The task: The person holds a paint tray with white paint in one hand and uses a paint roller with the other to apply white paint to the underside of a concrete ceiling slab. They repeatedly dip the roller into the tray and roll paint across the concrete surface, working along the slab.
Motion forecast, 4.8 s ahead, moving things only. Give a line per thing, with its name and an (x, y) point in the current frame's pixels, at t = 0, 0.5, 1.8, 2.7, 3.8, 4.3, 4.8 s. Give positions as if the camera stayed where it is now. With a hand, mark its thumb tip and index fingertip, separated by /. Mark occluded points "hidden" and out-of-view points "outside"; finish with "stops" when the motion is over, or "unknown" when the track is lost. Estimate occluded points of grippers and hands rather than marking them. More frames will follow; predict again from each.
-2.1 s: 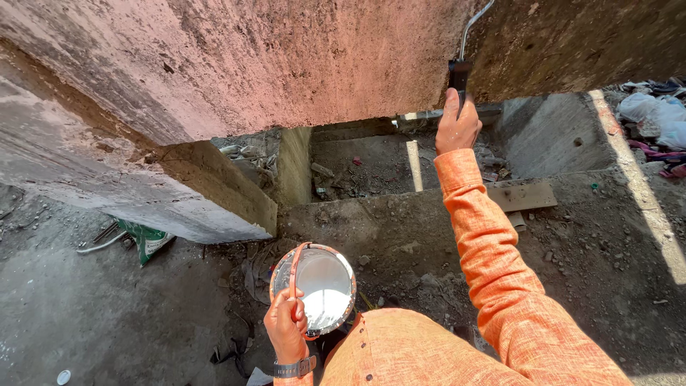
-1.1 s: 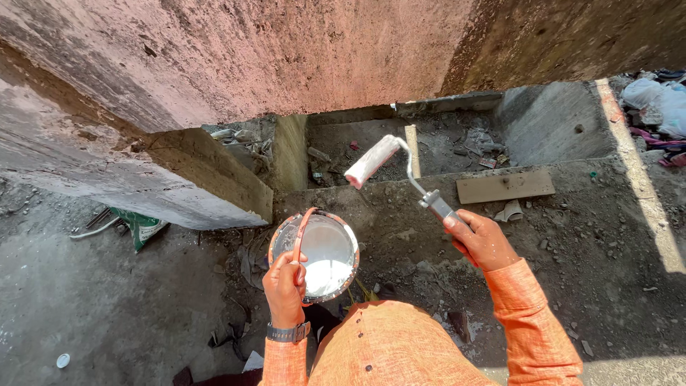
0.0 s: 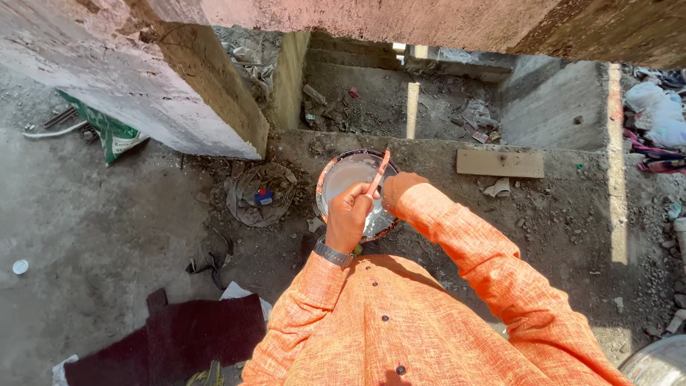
small paint bucket with orange handle: (359, 193) (367, 180) (483, 150) (534, 135) (503, 144) (467, 167) (426, 198)
small paint roller: (382, 204) (383, 203) (512, 210) (572, 192) (542, 193) (624, 74) outside
left hand: (366, 195)/(376, 197) (367, 174)/(376, 181) (499, 120)/(504, 136) (543, 109)/(550, 121) (499, 124)/(511, 130) (457, 159)/(468, 162) (409, 194)/(420, 192)
right hand: (393, 203)/(400, 199) (393, 224)/(406, 215) (488, 236)/(498, 244) (559, 223)/(565, 227) (539, 225)/(537, 234) (601, 126)/(589, 118) (614, 40)/(603, 40)

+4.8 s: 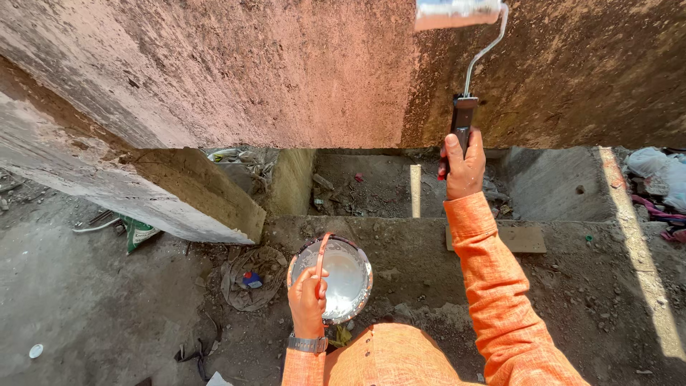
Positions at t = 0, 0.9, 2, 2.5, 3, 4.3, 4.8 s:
small paint roller: (466, 95) (460, 107) (446, 133) (453, 123) (464, 119) (434, 173) (438, 153)
right hand: (451, 136)/(453, 135) (442, 142)/(443, 142) (432, 161)/(434, 168) (437, 154)/(436, 164) (447, 152)/(446, 160) (426, 195)/(429, 200) (427, 180)/(433, 185)

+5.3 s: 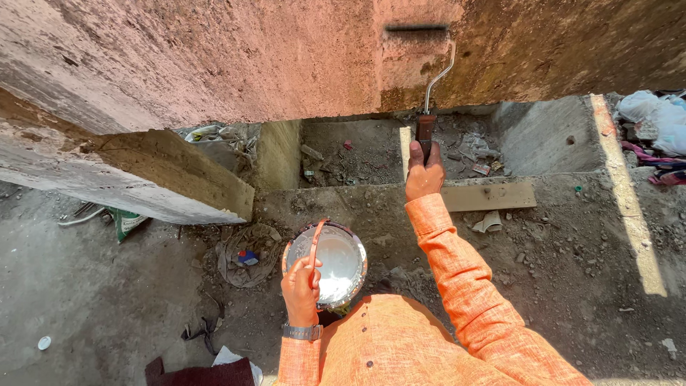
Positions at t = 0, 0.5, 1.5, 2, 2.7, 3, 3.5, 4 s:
small paint roller: (427, 114) (430, 114) (413, 160) (417, 149) (420, 135) (416, 151) (423, 152) (421, 148)
right hand: (415, 147)/(416, 157) (418, 144)/(418, 157) (405, 174)/(414, 185) (412, 176)/(416, 190) (414, 168)/(415, 179) (409, 174)/(419, 182) (409, 179)/(411, 188) (409, 176)/(416, 186)

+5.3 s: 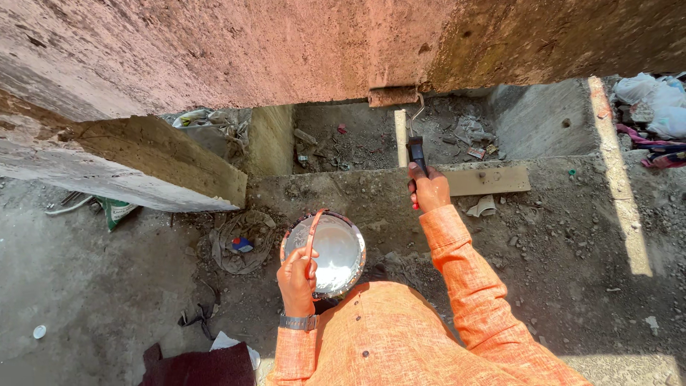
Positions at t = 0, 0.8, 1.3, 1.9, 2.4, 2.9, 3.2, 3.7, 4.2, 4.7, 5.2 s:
small paint bucket with orange handle: (325, 255) (325, 258) (321, 253) (332, 254) (310, 262) (287, 273) (289, 285) (302, 287) (328, 267) (319, 268) (306, 284)
small paint roller: (414, 136) (436, 137) (453, 120) (442, 140) (450, 136) (466, 114) (455, 130) (456, 132) (437, 121) (402, 134) (480, 122)
left hand: (304, 257)/(317, 255) (305, 259)/(317, 259) (303, 258)/(314, 256) (309, 262)/(321, 260) (285, 270)/(298, 267) (274, 288)/(286, 282) (273, 297)/(285, 291) (280, 307)/(289, 296) (304, 290)/(313, 279) (305, 279)/(317, 273) (293, 294)/(304, 286)
right hand: (411, 164)/(411, 176) (429, 162)/(425, 173) (439, 150)/(436, 162) (436, 164)/(431, 178) (442, 156)/(449, 171) (457, 142)/(460, 163) (449, 155)/(450, 177) (451, 161)/(450, 176) (430, 157)/(433, 165) (395, 157)/(407, 167) (476, 144)/(470, 162)

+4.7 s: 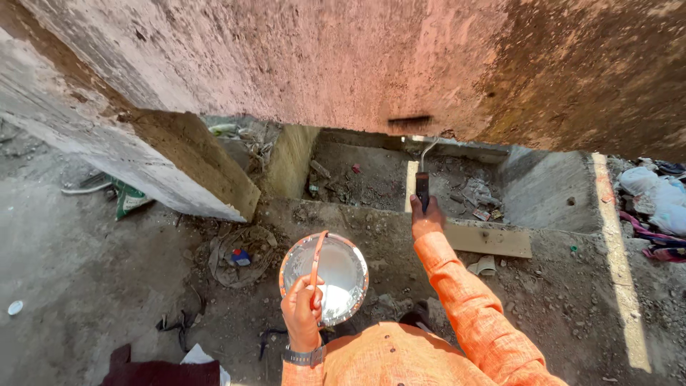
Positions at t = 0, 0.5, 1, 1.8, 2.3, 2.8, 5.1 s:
small paint bucket with orange handle: (325, 279) (307, 294) (319, 298) (324, 295) (324, 295) (352, 266) (414, 277)
small paint roller: (421, 172) (493, 173) (486, 169) (532, 120) (509, 138) (474, 177) (456, 221)
left hand: (309, 287)/(321, 284) (292, 302)/(304, 297) (299, 304)/(311, 299) (308, 299)/(321, 296) (311, 297)/(322, 294) (349, 258)/(365, 253) outside
right hand: (412, 191)/(421, 203) (488, 192)/(479, 208) (482, 182)/(470, 199) (522, 144)/(514, 159) (499, 158)/(498, 170) (443, 214)/(449, 216) (434, 255)/(441, 240)

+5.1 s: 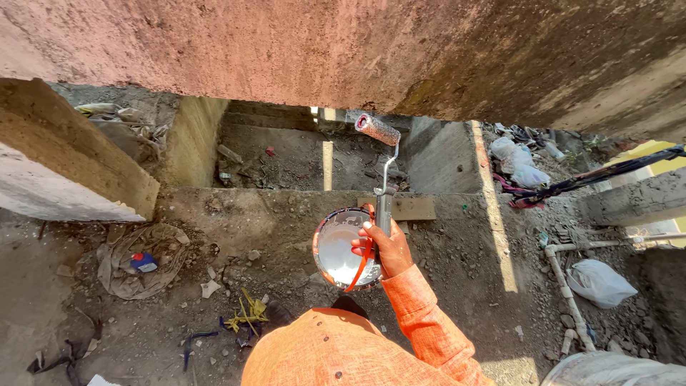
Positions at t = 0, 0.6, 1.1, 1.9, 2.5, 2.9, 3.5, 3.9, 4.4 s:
small paint bucket with orange handle: (349, 249) (314, 256) (309, 254) (276, 243) (282, 254) (296, 245) (303, 236) (297, 222) (297, 213)
small paint roller: (384, 190) (347, 196) (369, 212) (330, 254) hidden hidden (347, 258) (364, 245) (352, 245)
left hand: outside/(337, 378) (329, 238)/(335, 235) (301, 234)/(316, 231) (265, 230)/(283, 224) (279, 249)/(297, 243) (297, 251)/(311, 244) (295, 219)/(310, 214) (285, 204)/(301, 198) (282, 186)/(301, 187)
right hand: (368, 224)/(370, 209) (337, 231)/(337, 231) (369, 249)/(377, 248) (348, 276)/(355, 266) (297, 263)/(305, 259) (311, 259)/(321, 258) (363, 283)/(367, 265) (375, 277)/(382, 258) (359, 275)/(368, 258)

